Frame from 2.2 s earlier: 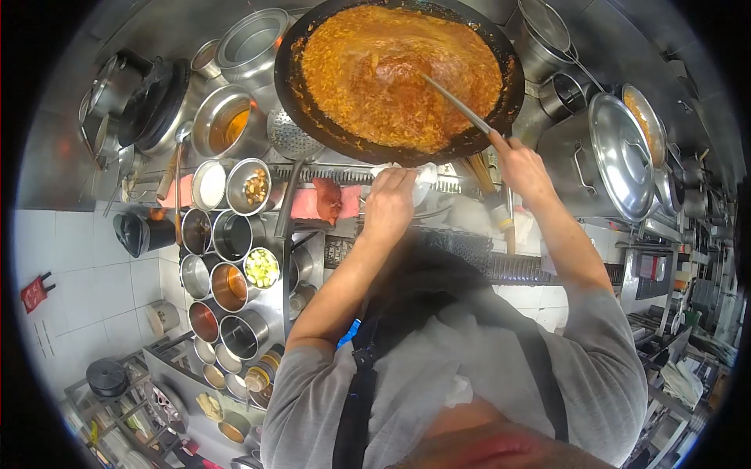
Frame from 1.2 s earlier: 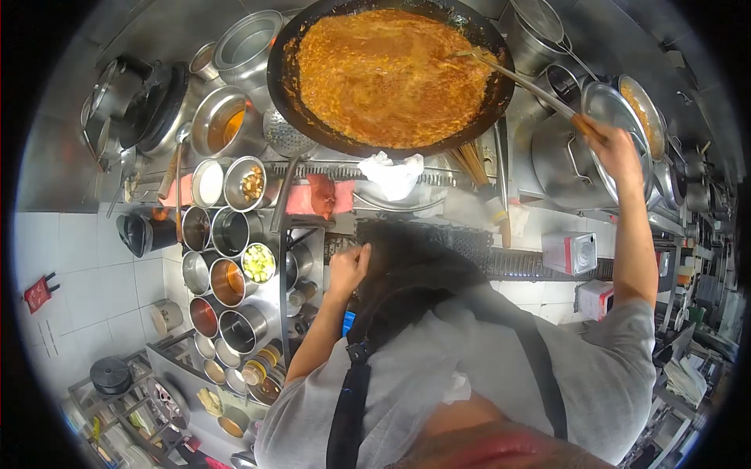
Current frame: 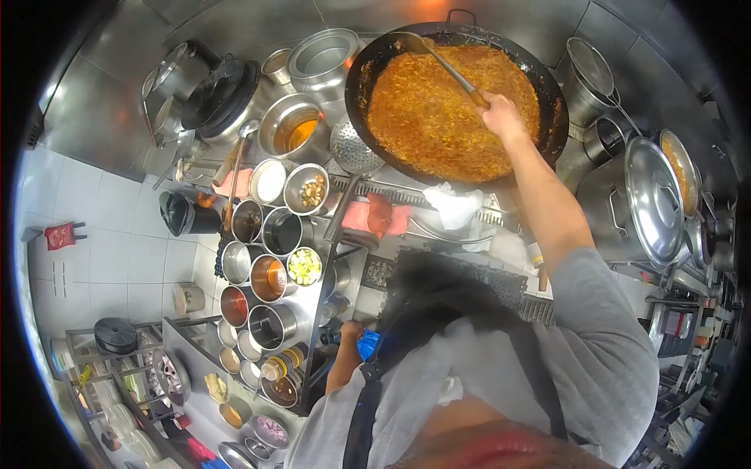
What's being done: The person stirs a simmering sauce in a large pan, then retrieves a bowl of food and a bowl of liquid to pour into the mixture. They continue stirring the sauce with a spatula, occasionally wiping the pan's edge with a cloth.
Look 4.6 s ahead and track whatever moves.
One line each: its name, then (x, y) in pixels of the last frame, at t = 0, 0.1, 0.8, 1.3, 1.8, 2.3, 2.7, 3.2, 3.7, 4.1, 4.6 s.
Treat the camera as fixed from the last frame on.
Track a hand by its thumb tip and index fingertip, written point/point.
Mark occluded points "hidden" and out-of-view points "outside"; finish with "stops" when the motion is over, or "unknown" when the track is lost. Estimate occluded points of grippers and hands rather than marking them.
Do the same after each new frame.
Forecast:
long metal spatula with wooden handle: (448, 68) (456, 64) (585, 154) (521, 159) (512, 100) (583, 133) (565, 190) (487, 137) (512, 88) (590, 129) (554, 199)
left hand: (364, 319)/(360, 329) (364, 320)/(361, 330) (365, 300)/(365, 296) (372, 300)/(371, 300) (367, 313)/(363, 319) (371, 306)/(372, 304) (380, 288)/(380, 289) (367, 310)/(366, 307) (368, 318)/(367, 316) (372, 302)/(369, 303) (375, 298)/(375, 293)
right hand: (478, 107)/(479, 89) (490, 103)/(491, 86) (634, 214)/(628, 186) (558, 209)/(550, 186) (543, 133)/(538, 114) (627, 181)/(626, 159) (617, 245)/(615, 220) (523, 179)/(516, 159) (546, 124)/(542, 106) (634, 174)/(633, 153) (620, 257)/(618, 231)

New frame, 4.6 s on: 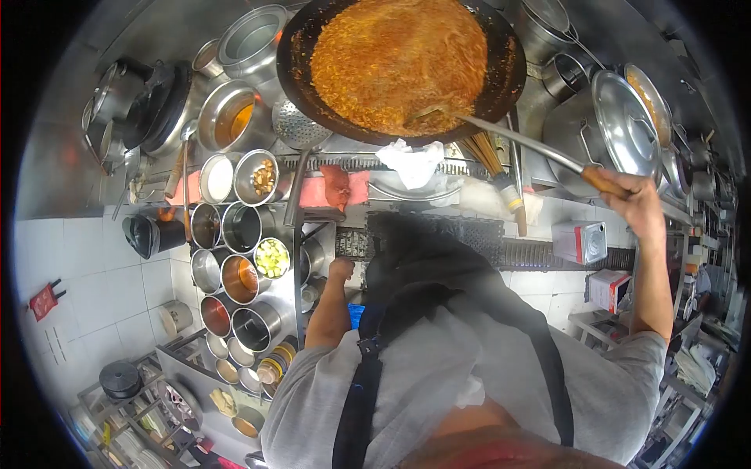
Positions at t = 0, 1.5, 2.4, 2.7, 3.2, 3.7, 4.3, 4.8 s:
long metal spatula with wooden handle: (523, 141) (539, 65) (448, 71) (448, 41) (534, 63) (510, 119) (454, 56) (477, 75)
left hand: (351, 272)/(350, 267) (344, 274)/(343, 272) (347, 279)/(346, 276) (348, 292)/(346, 289) (350, 284)/(351, 281) (353, 269)/(353, 265) (351, 283)/(350, 287) (355, 275)/(353, 284)
right hand: (606, 196)/(600, 169) (594, 114)/(588, 89) (495, 109)/(485, 90) (487, 70)/(481, 53) (585, 106)/(582, 86) (575, 175)/(565, 150) (499, 92)/(492, 73) (513, 125)/(513, 105)

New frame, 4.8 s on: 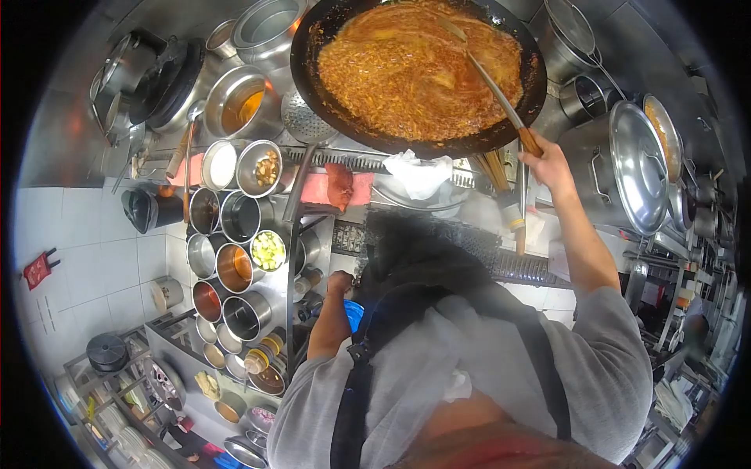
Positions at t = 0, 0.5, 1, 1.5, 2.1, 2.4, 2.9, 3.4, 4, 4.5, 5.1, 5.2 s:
long metal spatula with wooden handle: (496, 91) (473, 133) (454, 146) (451, 144) (514, 178) (444, 138) (411, 53) (520, 53) (568, 157) (482, 106) (480, 46) (511, 52)
left hand: (349, 273)/(346, 281) (348, 273)/(348, 272) (350, 283)/(350, 285) (350, 282)/(350, 281) (348, 265)/(345, 268) (346, 266)/(346, 266) (339, 290)/(337, 295) (334, 285)/(334, 285) (349, 258)/(348, 262) (342, 275)/(340, 279) (345, 278)/(346, 287) (343, 280)/(342, 288)
right hand: (526, 148)/(529, 127) (515, 194)/(504, 168) (520, 216)/(503, 189) (531, 231)/(517, 197) (609, 261)/(603, 224) (531, 207)/(522, 179) (460, 96)/(460, 77) (559, 95)/(554, 79) (631, 235)/(630, 205) (523, 158)/(516, 135) (516, 85)/(513, 66) (542, 90)/(541, 73)

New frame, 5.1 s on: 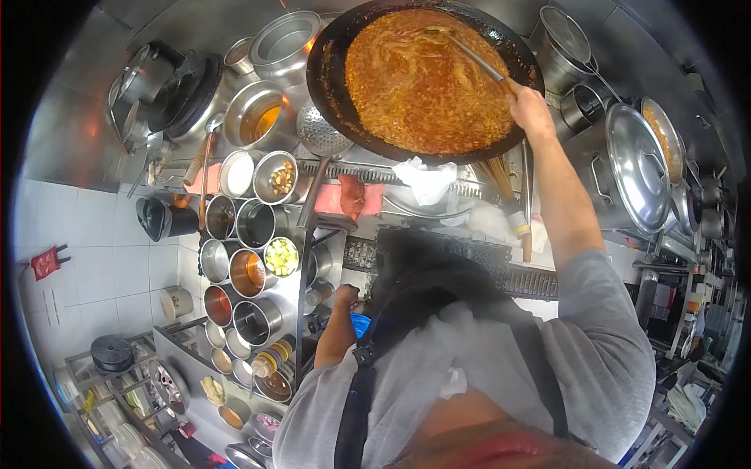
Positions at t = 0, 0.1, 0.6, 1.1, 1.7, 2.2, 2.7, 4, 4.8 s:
long metal spatula with wooden handle: (479, 60) (507, 63) (567, 135) (478, 120) (499, 62) (565, 122) (492, 132) (495, 133) (450, 151)
left hand: (356, 288)/(356, 297) (354, 290)/(353, 298) (361, 275)/(359, 278) (351, 286)/(351, 285) (353, 293)/(352, 299) (359, 269)/(356, 275) (353, 283)/(351, 285) (356, 280)/(356, 278) (358, 288)/(358, 293)
right hand: (513, 93)/(510, 76) (537, 97)/(536, 80) (617, 187)/(615, 163) (520, 171)/(512, 149) (530, 99)/(526, 85) (613, 180)/(611, 156) (543, 187)/(534, 166) (527, 187)/(520, 167) (522, 228)/(508, 199)

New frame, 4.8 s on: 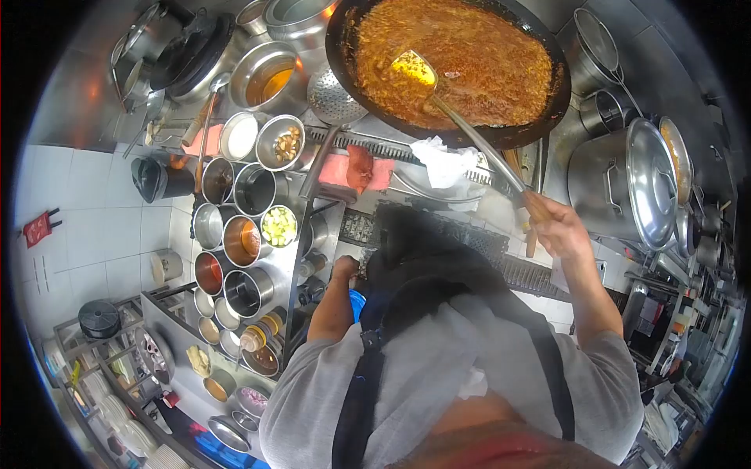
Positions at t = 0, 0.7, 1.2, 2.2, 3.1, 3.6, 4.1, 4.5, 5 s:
long metal spatula with wooden handle: (475, 136) (529, 165) (507, 101) (589, 108) (519, 83) (532, 53) (594, 99) (562, 121) (516, 65)
left hand: (355, 264)/(354, 269) (381, 251)/(378, 254) (476, 221)/(476, 219) (471, 217)/(473, 213) (471, 217)/(475, 215) (475, 212)/(476, 211) (478, 218)/(476, 218) (419, 252)/(418, 247) (374, 271)/(370, 265)
right hand: (540, 226)/(528, 194) (593, 249)/(591, 216) (555, 150)/(549, 128) (638, 162)/(631, 139) (561, 129)/(555, 109) (571, 92)/(566, 73) (638, 149)/(633, 127) (607, 178)/(600, 156) (551, 103)/(545, 88)

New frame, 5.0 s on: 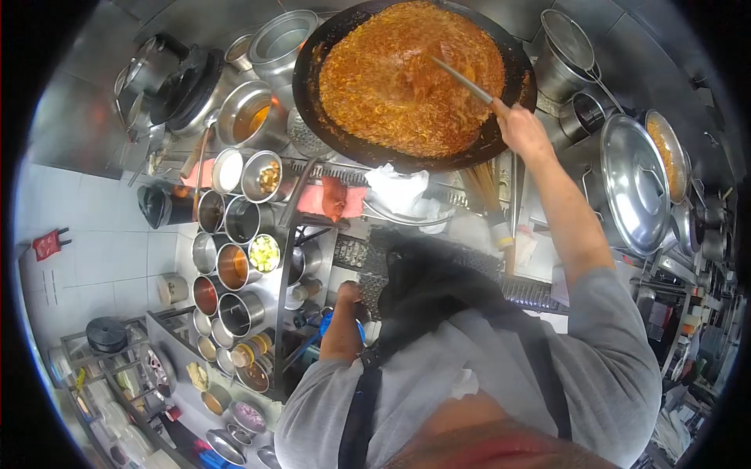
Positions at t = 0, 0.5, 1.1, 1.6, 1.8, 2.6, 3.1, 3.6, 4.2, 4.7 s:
long metal spatula with wooden handle: (465, 81) (528, 84) (505, 168) (439, 107) (439, 80) (558, 155) (444, 159) (366, 85) (439, 38) (542, 109)
left hand: (360, 294)/(356, 289) (352, 297)/(347, 296) (348, 277)/(348, 271) (338, 293)/(338, 287) (332, 296)/(332, 291) (339, 277)/(340, 270) (343, 282)/(343, 279) (331, 293)/(330, 289) (333, 296)/(330, 294) (335, 281)/(335, 278)
right hand: (505, 114)/(498, 100) (566, 121)/(563, 103) (567, 234)/(562, 208) (476, 150)/(472, 131) (477, 122)/(473, 104) (618, 220)/(619, 193) (526, 224)/(523, 191) (430, 135)/(432, 111) (476, 70)/(472, 54) (595, 170)/(590, 140)

